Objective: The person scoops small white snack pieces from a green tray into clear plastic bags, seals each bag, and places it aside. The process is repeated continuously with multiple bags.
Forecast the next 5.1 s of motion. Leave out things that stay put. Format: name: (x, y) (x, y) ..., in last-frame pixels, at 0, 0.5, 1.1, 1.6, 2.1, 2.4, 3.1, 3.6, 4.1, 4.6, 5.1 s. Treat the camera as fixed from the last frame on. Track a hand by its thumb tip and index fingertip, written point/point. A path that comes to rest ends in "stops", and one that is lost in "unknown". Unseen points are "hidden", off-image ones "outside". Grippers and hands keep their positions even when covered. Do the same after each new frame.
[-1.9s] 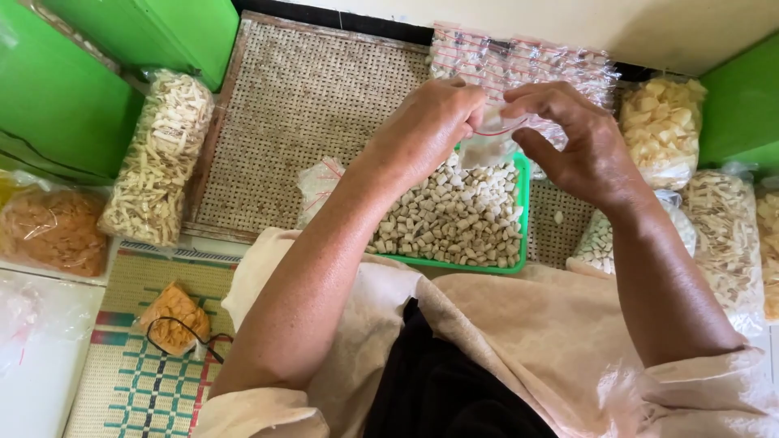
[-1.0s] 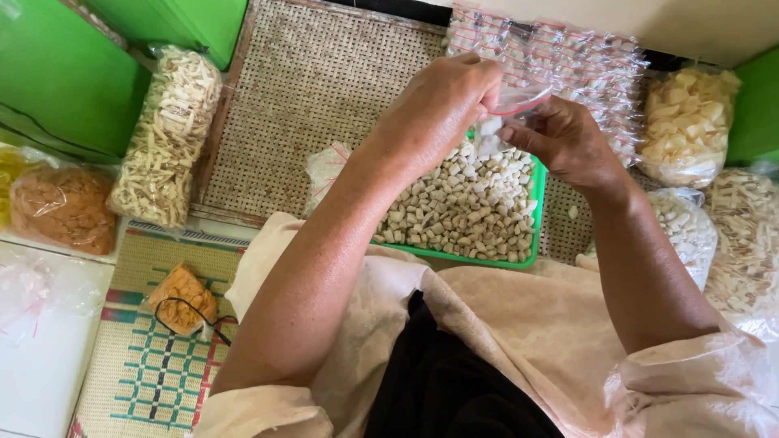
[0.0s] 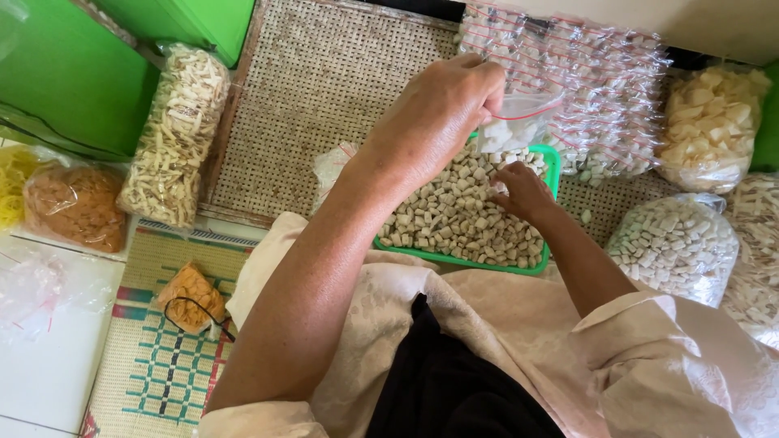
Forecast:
small clear zip bag with red seal: (515, 122) (510, 125) (503, 135) (510, 142) (510, 144) (515, 144) (518, 143) (523, 141) (511, 129) (504, 132) (504, 136)
left hand: (482, 110)/(483, 118) (478, 117)/(482, 121) (467, 121)/(473, 133) (488, 136)/(496, 132) (491, 136)/(501, 134) (496, 137)/(500, 135) (495, 124)/(497, 133) (492, 125)/(492, 131) (483, 117)/(479, 125) (474, 123)/(472, 135) (478, 114)/(480, 129)
right hand: (493, 199)/(492, 185) (479, 185)/(476, 180) (544, 116)/(540, 99) (536, 123)/(530, 114) (532, 132)/(523, 131) (556, 121)/(520, 127) (521, 148)/(513, 124) (521, 143)/(510, 120) (483, 229)/(474, 214) (476, 229)/(476, 218) (510, 190)/(505, 183)

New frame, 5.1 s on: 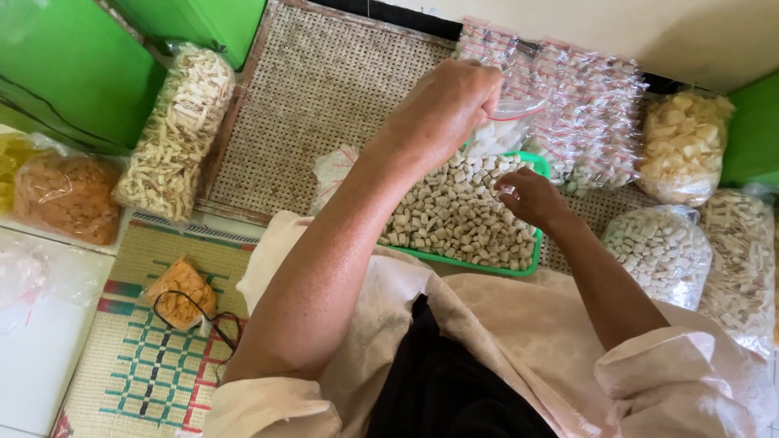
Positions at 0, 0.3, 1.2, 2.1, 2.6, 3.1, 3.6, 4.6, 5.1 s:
small clear zip bag with red seal: (502, 128) (495, 124) (499, 127) (503, 139) (500, 142) (499, 148) (503, 140) (494, 117) (492, 119)
left hand: (479, 108)/(481, 120) (470, 110)/(472, 120) (467, 107)/(471, 122) (511, 145)/(495, 130) (489, 129)/(494, 132) (497, 136)/(496, 133) (503, 137)/(506, 130) (467, 102)/(469, 107) (468, 106)/(469, 112)
right hand: (502, 193)/(496, 187) (470, 199)/(460, 195) (444, 220)/(441, 212) (528, 112)/(530, 103) (515, 131)/(515, 122) (524, 144)/(503, 129) (523, 142)/(507, 126) (459, 189)/(452, 183) (462, 199)/(456, 195)

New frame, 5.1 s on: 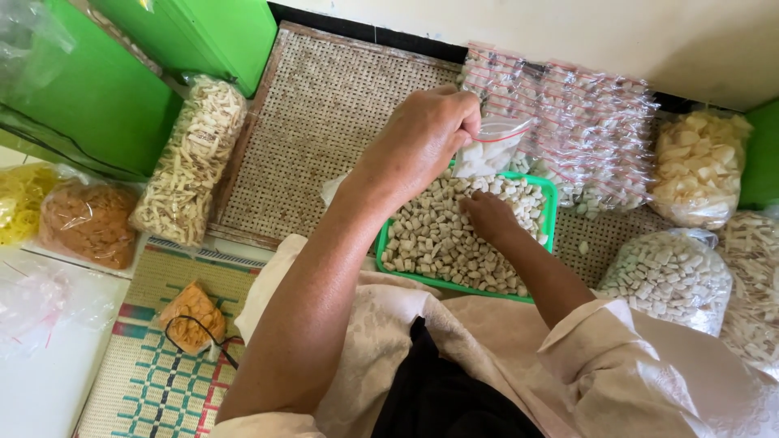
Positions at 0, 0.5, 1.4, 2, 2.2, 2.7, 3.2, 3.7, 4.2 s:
small clear zip bag with red seal: (492, 146) (488, 164) (482, 209) (486, 195) (491, 178) (501, 76) (458, 102) (455, 116) (448, 106)
left hand: (467, 133)/(468, 140) (470, 134)/(467, 144) (481, 145)/(482, 147) (481, 144)/(482, 148) (479, 145)/(483, 136) (419, 145)/(405, 84) (327, 211)/(283, 167) (257, 229)/(322, 240) (208, 237)/(264, 214)
right hand: (469, 216)/(464, 212) (548, 113)/(556, 85) (510, 149)/(498, 135) (501, 159)/(501, 142) (510, 153)/(506, 141) (534, 69)/(540, 67) (474, 118)/(474, 119) (472, 131)/(470, 131) (473, 133)/(469, 125)

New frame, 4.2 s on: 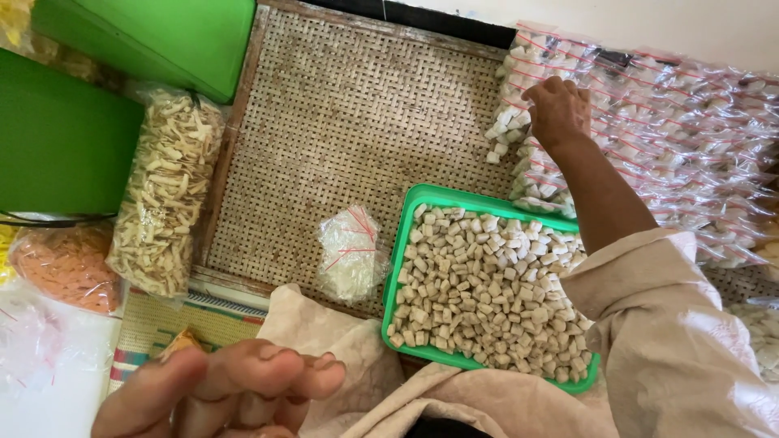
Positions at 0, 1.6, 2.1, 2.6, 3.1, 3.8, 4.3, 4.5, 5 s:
small clear zip bag with red seal: (352, 241) (352, 241) (352, 241) (352, 241) (357, 259) (352, 201) (353, 182) (363, 189) (410, 258)
left hand: (169, 404)/(246, 368) (372, 223)/(354, 215) (375, 225)/(351, 219) (375, 224)/(365, 226) (352, 201)/(350, 201) (379, 207)/(371, 210) (379, 209)/(376, 209) (389, 193)/(381, 192) (361, 179)/(357, 169)

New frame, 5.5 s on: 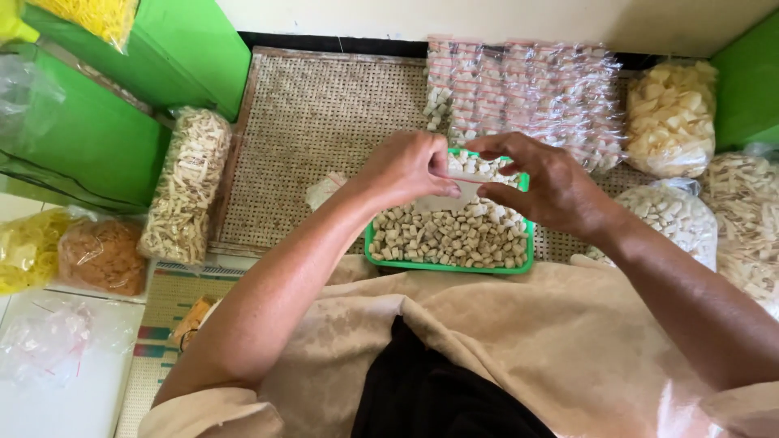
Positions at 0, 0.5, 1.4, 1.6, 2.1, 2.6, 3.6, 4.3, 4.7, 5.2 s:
small clear zip bag with red seal: (453, 193) (475, 176) (473, 166) (473, 166) (472, 180) (466, 191) (422, 144) (454, 162) (454, 174) (475, 139)
left hand: (456, 192)/(442, 179) (484, 161)/(477, 165) (466, 165)/(466, 169) (469, 180)/(453, 169) (460, 176)/(463, 156) (448, 177)/(455, 168) (385, 157)/(397, 135) (422, 166)/(440, 148) (426, 166)/(442, 153) (451, 135)/(450, 141)
right hand: (482, 193)/(478, 146) (487, 174)/(492, 134) (493, 157)/(499, 148) (491, 164)/(487, 153) (478, 172)/(466, 163) (479, 193)/(458, 178) (460, 220)/(451, 206) (474, 145)/(479, 130) (458, 168)/(456, 155) (489, 162)/(491, 143)

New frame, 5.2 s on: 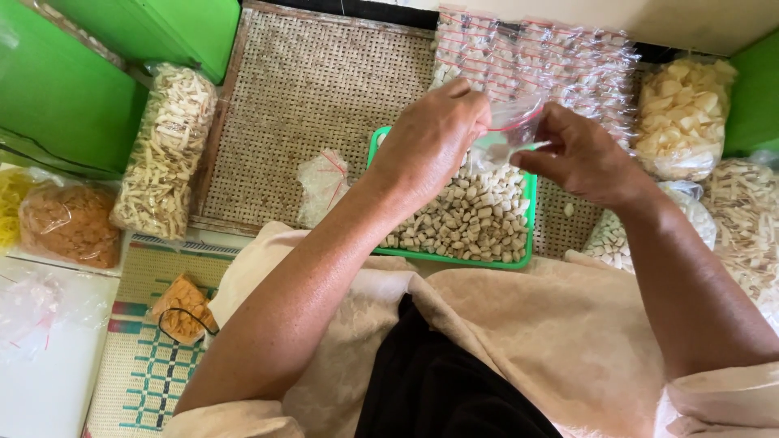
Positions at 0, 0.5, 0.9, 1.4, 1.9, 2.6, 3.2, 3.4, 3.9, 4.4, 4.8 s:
small clear zip bag with red seal: (503, 134) (509, 128) (493, 130) (490, 134) (488, 139) (486, 170) (482, 173) (488, 162) (478, 149) (480, 145) (483, 143)
left hand: (479, 128)/(479, 136) (479, 122)/(482, 134) (465, 122)/(464, 129) (444, 130)/(462, 134) (450, 139)/(462, 141) (452, 168)/(474, 149) (458, 162)/(478, 143) (449, 154)/(470, 145) (442, 141)/(456, 143) (436, 134)/(452, 143) (461, 134)/(464, 129)
right hand: (515, 160)/(516, 138) (489, 163)/(478, 151) (495, 164)/(484, 148) (490, 206)/(483, 196) (522, 120)/(521, 100) (504, 145)/(492, 147) (502, 170)/(489, 172) (496, 179)/(475, 166) (508, 191)/(496, 185) (495, 220)/(482, 210) (491, 217)/(480, 209)

